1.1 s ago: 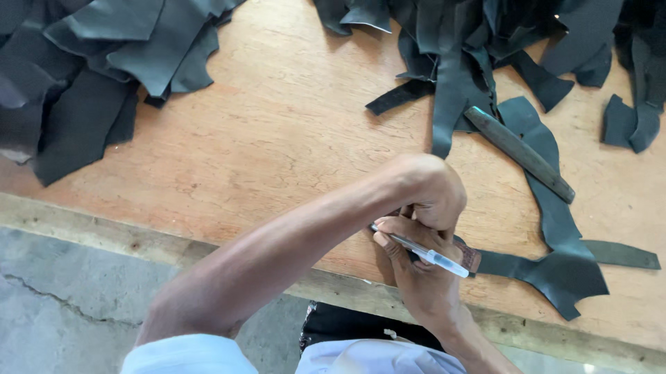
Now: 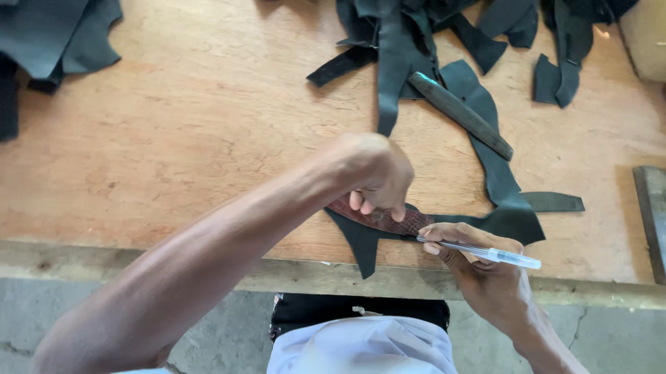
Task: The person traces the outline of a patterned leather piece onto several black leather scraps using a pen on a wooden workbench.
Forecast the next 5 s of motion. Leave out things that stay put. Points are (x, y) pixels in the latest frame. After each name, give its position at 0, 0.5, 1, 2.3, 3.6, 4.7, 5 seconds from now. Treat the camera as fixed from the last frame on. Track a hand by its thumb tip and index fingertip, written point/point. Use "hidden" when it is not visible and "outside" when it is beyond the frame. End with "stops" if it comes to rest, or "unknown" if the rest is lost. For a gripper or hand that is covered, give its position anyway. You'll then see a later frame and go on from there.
clear ballpoint pen: (481, 251) (487, 252) (410, 221) (512, 177) (505, 135) (535, 112) (518, 169)
red-brown patterned leather template: (380, 216) (367, 221) (415, 143) stops
long branching black leather scrap: (512, 218) (512, 218) (512, 218) (403, 253) (407, 260) (365, 251) (337, 249)
left hand: (395, 217)/(379, 211) (367, 195)/(409, 216) (375, 180)/(387, 180) (241, 143)/(240, 99) (348, 250)/(354, 218) (271, 169)/(226, 142) (260, 127)/(238, 110)
right hand: (439, 248)/(429, 232) (455, 254)/(441, 238) (430, 243)/(430, 219) (495, 210)/(512, 208) (489, 156)/(512, 165) (516, 144)/(522, 146) (507, 193)/(520, 198)

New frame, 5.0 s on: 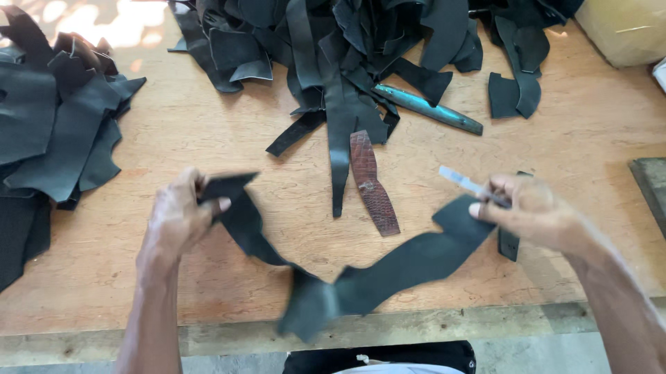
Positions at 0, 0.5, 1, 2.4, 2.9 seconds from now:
clear ballpoint pen: (473, 187) (548, 166) (464, 104) (406, 238) (435, 238)
long branching black leather scrap: (317, 299) (323, 282) (279, 276) (248, 255) (248, 255)
long glossy dark strip template: (429, 109) (429, 109) (421, 105) (357, 266) (358, 268)
left hand: (227, 203)/(207, 193) (320, 244)/(314, 203) (287, 299)/(229, 272) (292, 293)/(288, 273) (275, 288)/(268, 264)
right hand: (468, 213)/(484, 214) (533, 184)/(542, 183) (456, 136)/(479, 124) (418, 252)/(417, 250) (436, 257)/(434, 247)

